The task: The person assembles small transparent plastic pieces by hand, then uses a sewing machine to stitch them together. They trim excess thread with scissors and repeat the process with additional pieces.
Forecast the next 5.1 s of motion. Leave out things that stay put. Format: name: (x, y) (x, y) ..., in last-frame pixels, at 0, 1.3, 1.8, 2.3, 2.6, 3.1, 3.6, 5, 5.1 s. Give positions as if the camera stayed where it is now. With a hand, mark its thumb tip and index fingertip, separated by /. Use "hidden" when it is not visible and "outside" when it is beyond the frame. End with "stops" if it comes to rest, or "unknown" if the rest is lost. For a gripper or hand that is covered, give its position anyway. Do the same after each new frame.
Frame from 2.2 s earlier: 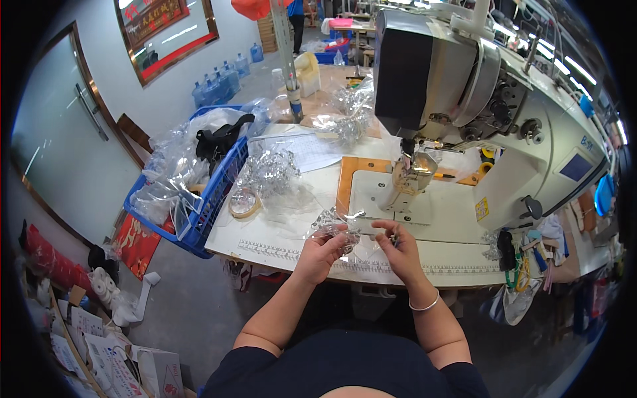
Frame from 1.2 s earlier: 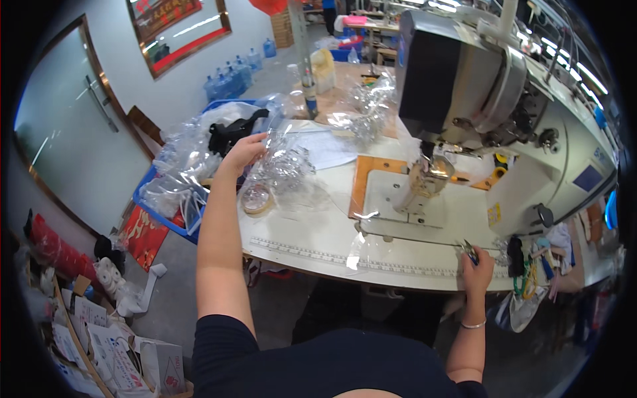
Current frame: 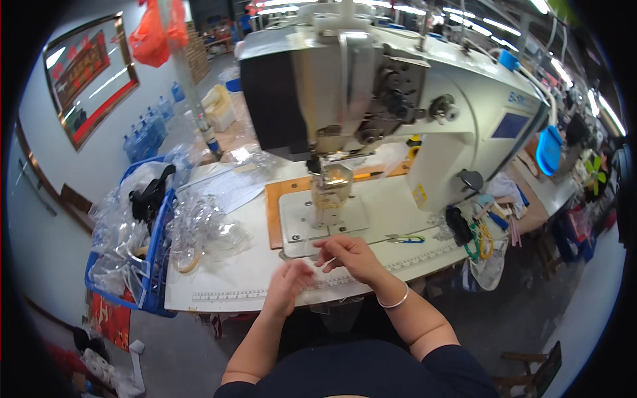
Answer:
plain transparent plastic strip: (314, 269) (315, 295) (335, 286) (329, 286) (326, 289) (323, 284) (323, 285) (318, 290) (318, 291)
silver rhinestone ornament: (438, 226) (385, 237) (336, 266) (328, 265) (325, 271) (326, 270) (323, 271) (310, 270) (310, 269)
left hand: (294, 261)/(295, 258) (301, 275)/(304, 270) (323, 264)/(327, 264) (319, 271)/(320, 264) (318, 276)/(314, 269) (319, 275)/(308, 265) (319, 275)/(309, 265) (306, 276)/(298, 253) (305, 277)/(298, 253)
right hand: (320, 248)/(312, 250) (399, 227)/(398, 210) (336, 252)/(330, 241) (322, 254)/(327, 240) (321, 256)/(323, 245) (322, 254)/(325, 248) (322, 255)/(326, 250) (318, 267)/(320, 266) (318, 268)/(321, 267)

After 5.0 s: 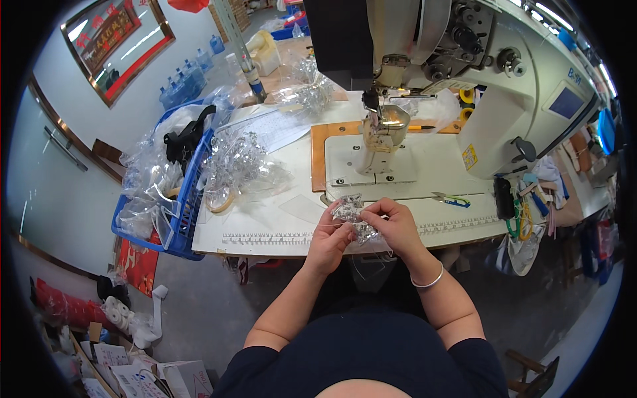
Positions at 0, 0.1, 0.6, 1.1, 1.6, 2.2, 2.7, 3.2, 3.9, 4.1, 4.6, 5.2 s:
plain transparent plastic strip: (358, 242) (359, 242) (356, 240) (357, 239) (358, 241) (360, 243) (362, 243) (359, 244) (362, 246) (367, 248) (366, 252) (369, 243)
silver rhinestone ornament: (354, 218) (354, 217) (347, 217) (349, 220) (352, 223) (355, 224) (355, 225) (354, 225) (359, 224) (362, 225) (366, 224) (363, 218)
left hand: (349, 224)/(343, 199) (348, 225)/(343, 199) (347, 227)/(334, 200) (347, 228)/(339, 204) (349, 229)/(345, 205) (352, 231)/(349, 206) (352, 231)/(349, 210) (353, 235)/(346, 212) (356, 225)/(353, 211) (359, 226)/(352, 211) (360, 227)/(357, 204) (358, 223)/(354, 194)
right hand: (363, 216)/(365, 216) (363, 217)/(366, 216) (366, 217)/(370, 214) (363, 222)/(366, 223) (363, 225)/(367, 226) (366, 225)/(369, 227) (365, 227)/(369, 228) (363, 227)/(371, 229) (367, 231)/(372, 227) (369, 225)/(376, 220) (375, 201)/(376, 211) (373, 201)/(376, 210)

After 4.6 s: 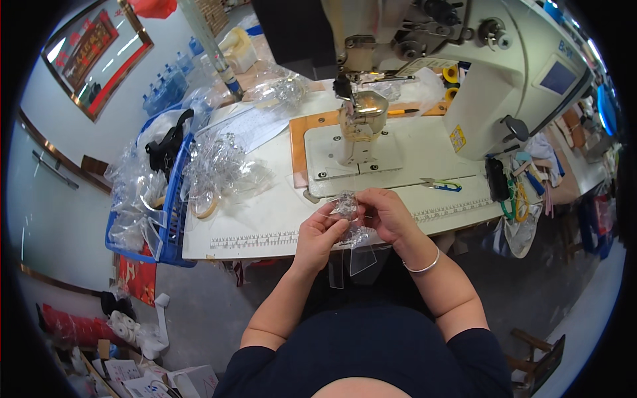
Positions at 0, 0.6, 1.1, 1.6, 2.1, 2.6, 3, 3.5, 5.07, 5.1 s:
right hand: (359, 193)/(361, 203) (356, 193)/(360, 202) (355, 195)/(352, 197) (363, 190)/(356, 193) (364, 192)/(356, 195) (362, 200)/(357, 193) (370, 197)/(364, 192) (370, 194)/(363, 194) (359, 210)/(365, 196) (359, 210)/(364, 196)

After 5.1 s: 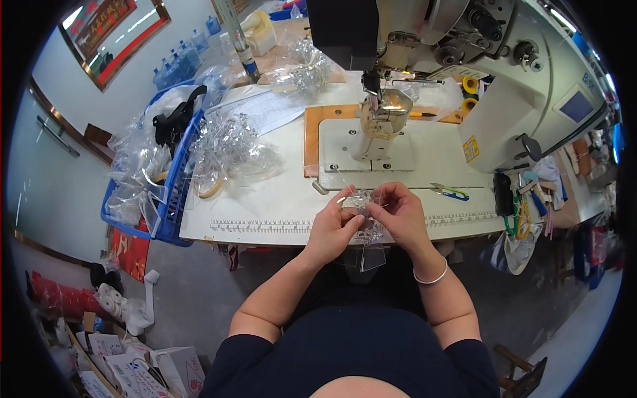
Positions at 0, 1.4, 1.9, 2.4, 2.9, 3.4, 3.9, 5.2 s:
plain transparent plastic strip: (365, 240) (369, 243) (367, 252) (367, 251) (388, 211) (375, 200) (362, 225) (358, 231)
silver rhinestone ornament: (364, 214) (368, 216) (373, 221) (380, 222) (392, 200) (383, 185) (377, 208) (377, 207)
left hand: (360, 219)/(351, 188) (369, 222)/(359, 191) (373, 229)/(367, 192) (375, 231)/(379, 190) (390, 207)/(394, 182) (379, 196)/(375, 181) (377, 218)/(372, 206) (374, 218)/(376, 201)
right hand: (369, 207)/(375, 194) (373, 216)/(376, 200) (379, 223)/(381, 214) (383, 225)/(386, 219) (402, 192)/(406, 191) (392, 180)/(395, 180) (391, 196)/(394, 191) (389, 197)/(394, 193)

